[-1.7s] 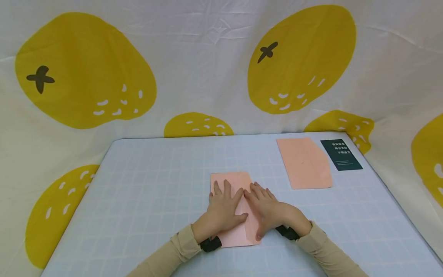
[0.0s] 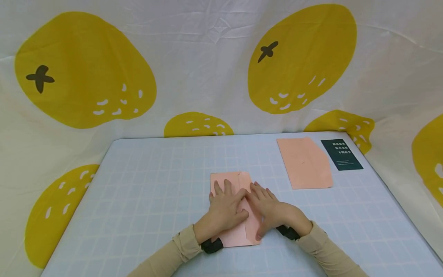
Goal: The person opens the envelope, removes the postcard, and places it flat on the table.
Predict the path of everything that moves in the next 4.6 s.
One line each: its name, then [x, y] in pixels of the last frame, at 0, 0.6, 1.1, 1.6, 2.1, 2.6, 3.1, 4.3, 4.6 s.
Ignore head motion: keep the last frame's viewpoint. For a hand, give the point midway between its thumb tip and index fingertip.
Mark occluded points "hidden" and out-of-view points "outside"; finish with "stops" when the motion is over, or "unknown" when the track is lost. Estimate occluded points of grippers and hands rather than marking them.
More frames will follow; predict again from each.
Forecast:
right hand: [250, 215] [247, 213] [241, 213] [242, 214] [244, 211] [246, 213] [250, 193] [250, 202] [250, 203]

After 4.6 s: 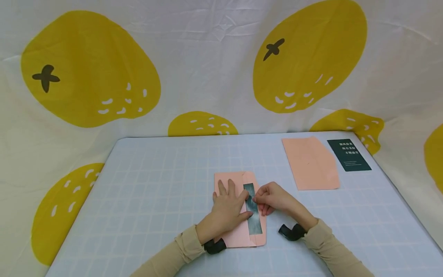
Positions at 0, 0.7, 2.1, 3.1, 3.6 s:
pink envelope: [239, 209] [238, 209] [240, 209] [242, 220] [259, 236]
dark green postcard with line drawing: [253, 209] [257, 210] [285, 208] [292, 223] [313, 238]
left hand: [248, 206] [249, 209] [251, 207] [248, 228] [266, 249]
right hand: [255, 204] [268, 205] [292, 199] [277, 228] [300, 247]

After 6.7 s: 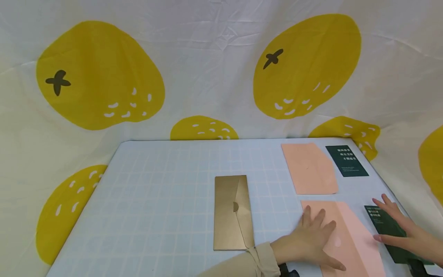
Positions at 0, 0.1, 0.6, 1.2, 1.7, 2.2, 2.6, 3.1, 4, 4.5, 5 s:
left hand: [344, 247] [339, 242] [259, 206] [233, 210] [232, 214] [234, 214] unknown
right hand: [375, 216] [366, 208] [289, 193] [238, 204] [236, 211] [236, 213] unknown

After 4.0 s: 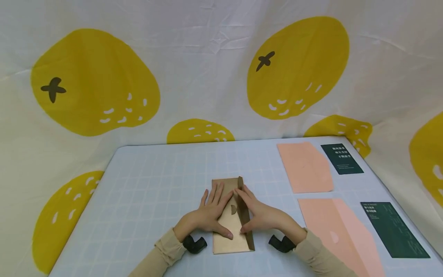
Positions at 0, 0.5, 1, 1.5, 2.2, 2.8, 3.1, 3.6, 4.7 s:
right hand: [237, 209] [248, 211] [252, 214] unknown

